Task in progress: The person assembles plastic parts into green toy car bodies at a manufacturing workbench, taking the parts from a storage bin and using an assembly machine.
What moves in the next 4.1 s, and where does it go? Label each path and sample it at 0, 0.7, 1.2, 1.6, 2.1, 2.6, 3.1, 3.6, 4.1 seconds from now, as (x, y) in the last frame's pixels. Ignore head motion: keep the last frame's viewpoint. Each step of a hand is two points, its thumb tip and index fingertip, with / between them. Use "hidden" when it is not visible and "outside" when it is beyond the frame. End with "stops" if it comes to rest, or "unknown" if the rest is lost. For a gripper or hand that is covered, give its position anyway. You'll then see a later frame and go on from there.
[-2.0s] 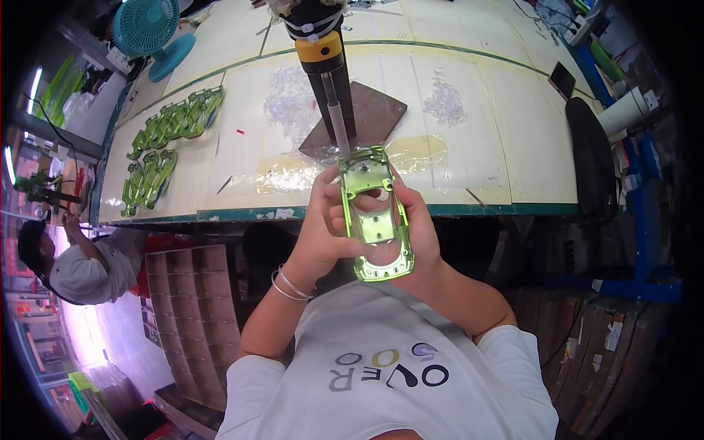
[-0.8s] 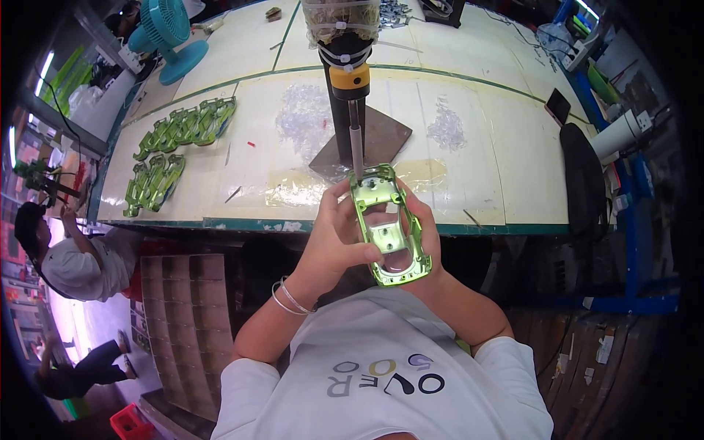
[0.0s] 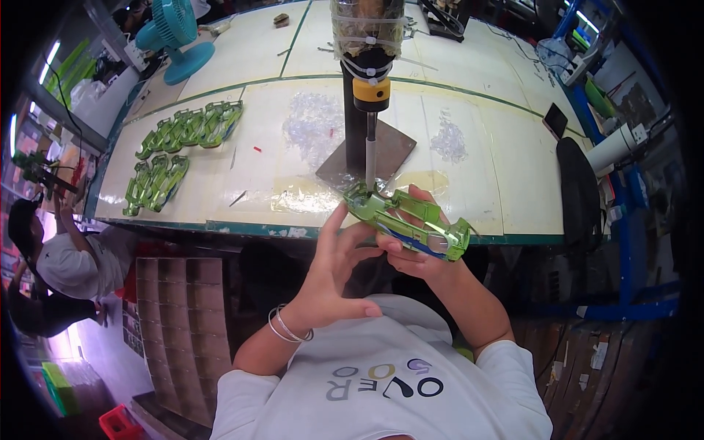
green toy car body: (407, 222) (439, 233) (512, 148) (496, 94) stops
green toy car body: (229, 121) (229, 121) (234, 110) (330, 256) (404, 272) (409, 274) (399, 277) (369, 273) (371, 284)
left hand: (384, 313)/(344, 199) (303, 187)/(292, 161) (235, 123)/(228, 129) (317, 276)/(325, 270) (280, 148)/(276, 150) (303, 165)/(303, 158) (313, 218)/(318, 209) (334, 290)/(332, 268) (347, 298)/(349, 280)
right hand: (413, 185)/(373, 200) (465, 213)/(430, 215) (515, 166)/(528, 148) (374, 309)/(380, 237) (409, 295)/(402, 247) (438, 253)/(402, 254) (425, 259)/(400, 240) (376, 297)/(384, 245) (378, 298)/(385, 261)

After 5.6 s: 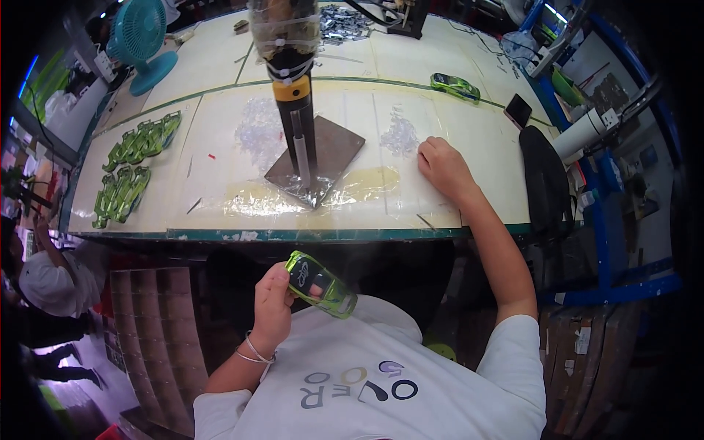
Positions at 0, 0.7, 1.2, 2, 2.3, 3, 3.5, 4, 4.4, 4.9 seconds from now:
green toy car body: (320, 285) (324, 303) (323, 309) (320, 285) (335, 266) (336, 235) (339, 232) (335, 231) (346, 224) (345, 216)
left hand: (283, 268)/(304, 268) (316, 289)/(331, 286) (320, 295)/(334, 293) (325, 314)/(318, 254) (320, 285)/(316, 221) (327, 263)/(310, 190) (335, 250)/(317, 189) (325, 252)/(307, 192) (331, 280)/(294, 205) (335, 291)/(294, 199)
right hand: (424, 156)/(425, 155) (353, 275)/(351, 279) (351, 283)/(349, 272) (320, 315)/(315, 283) (350, 243)/(333, 217) (365, 194)/(315, 196) (376, 193)/(318, 203) (353, 195)/(325, 195) (358, 188)/(319, 208) (359, 179)/(316, 200)

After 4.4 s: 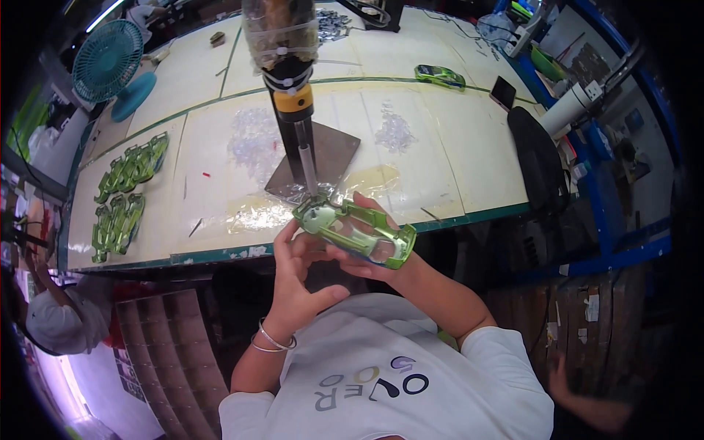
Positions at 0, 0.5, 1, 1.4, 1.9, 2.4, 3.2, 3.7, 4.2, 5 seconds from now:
green toy car body: (354, 230) (355, 223) (358, 221) (348, 240) (448, 127) (446, 100) (456, 110) stops
green toy car body: (131, 223) (131, 223) (131, 223) (131, 223) (131, 223) (127, 223) (344, 278) (371, 283) (362, 289) (331, 286)
left hand: (347, 287)/(297, 218) (352, 297)/(296, 212) (358, 307)/(296, 214) (346, 305)/(299, 229) (311, 290)/(305, 264) (146, 212)/(132, 207) (242, 179)/(242, 177) (225, 162)/(225, 163) (241, 185)/(241, 179) (311, 301)/(305, 281)
right hand: (359, 192)/(323, 217) (358, 183)/(320, 211) (358, 182)/(318, 206) (354, 205)/(325, 234) (447, 139)/(448, 118) (452, 113)/(457, 98) (347, 298)/(335, 258) (380, 289)/(366, 256) (384, 283)/(357, 263) (351, 302)/(345, 252)

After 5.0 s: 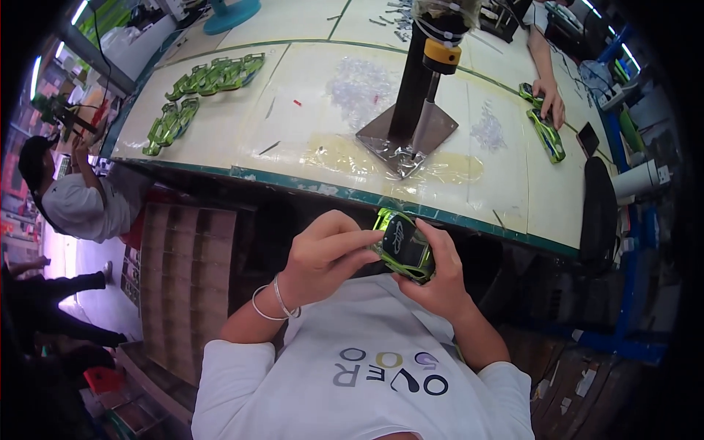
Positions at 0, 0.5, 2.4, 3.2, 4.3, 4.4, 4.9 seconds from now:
green toy car body: (403, 245) (419, 242) (361, 260) (414, 254) (412, 280) (408, 282) (401, 247)
left hand: (372, 254)/(379, 231) (383, 258)/(392, 232) (359, 226)/(375, 235) (390, 251)/(401, 244) (401, 280)/(404, 274) (397, 279)/(402, 272) (396, 268)/(388, 226)
right hand: (402, 273)/(420, 221) (406, 271)/(426, 225) (524, 159)/(522, 150) (457, 239)/(455, 233) (429, 265)/(433, 247) (426, 269)/(425, 247) (380, 280)/(388, 253)

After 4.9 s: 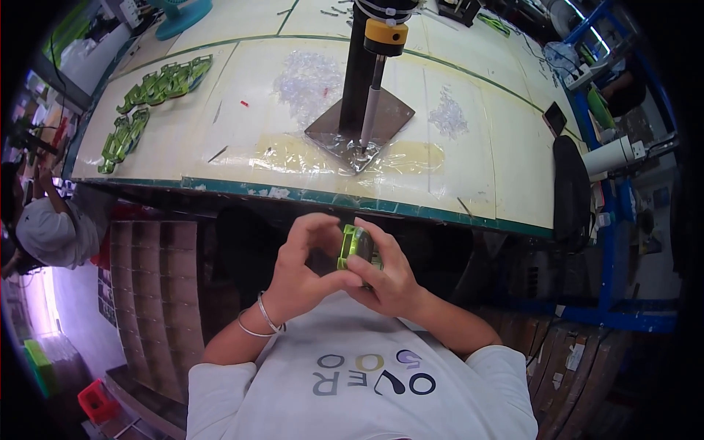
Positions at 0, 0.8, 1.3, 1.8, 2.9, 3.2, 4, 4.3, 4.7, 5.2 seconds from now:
green toy car body: (356, 251) (391, 198) (395, 197) (401, 199) (409, 179) (410, 182) (517, 175) (527, 70) stops
green toy car body: (195, 74) (195, 74) (195, 74) (195, 74) (195, 74) (195, 74) (197, 73) (210, 80) (358, 247) (403, 263)
left hand: (356, 271)/(344, 226) (379, 241)/(355, 152) (381, 236)/(361, 151) (391, 224)/(366, 157) (381, 278)/(342, 162) (376, 283)/(340, 167) (199, 82)/(193, 85) (203, 96)/(203, 103) (335, 240)/(340, 242) (273, 93)/(270, 92)
right hand: (343, 283)/(346, 256) (406, 169)/(357, 166) (419, 166)/(356, 161) (437, 173)/(372, 175) (415, 154)/(373, 161) (411, 156)/(372, 164) (502, 195)/(512, 166) (495, 123)/(506, 113) (354, 265)/(345, 221) (401, 276)/(390, 241)

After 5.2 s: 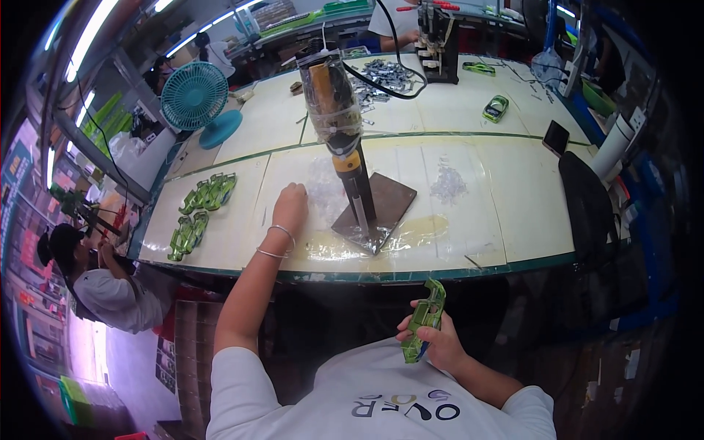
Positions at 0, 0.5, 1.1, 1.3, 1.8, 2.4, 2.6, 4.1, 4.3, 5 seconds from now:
green toy car body: (424, 320) (407, 315) (397, 305) (400, 304) (405, 305) (387, 323) (381, 331) (398, 319) (395, 318) (388, 333)
left hand: (305, 197)/(303, 196) (325, 272)/(327, 269) (365, 322)/(367, 304) (374, 324)/(377, 306) (379, 326)/(384, 306) (345, 309)/(361, 305) (344, 315)/(358, 313) (380, 325)/(391, 318) (381, 325)/(392, 317) (381, 336)/(390, 329)
right hand: (420, 331)/(414, 304) (396, 338)/(394, 303) (393, 333)/(401, 288) (395, 332)/(401, 289) (394, 335)/(402, 300) (415, 279)/(420, 259) (469, 195)/(469, 192) (411, 313)/(411, 312) (410, 313)/(412, 313) (404, 338)/(400, 314)

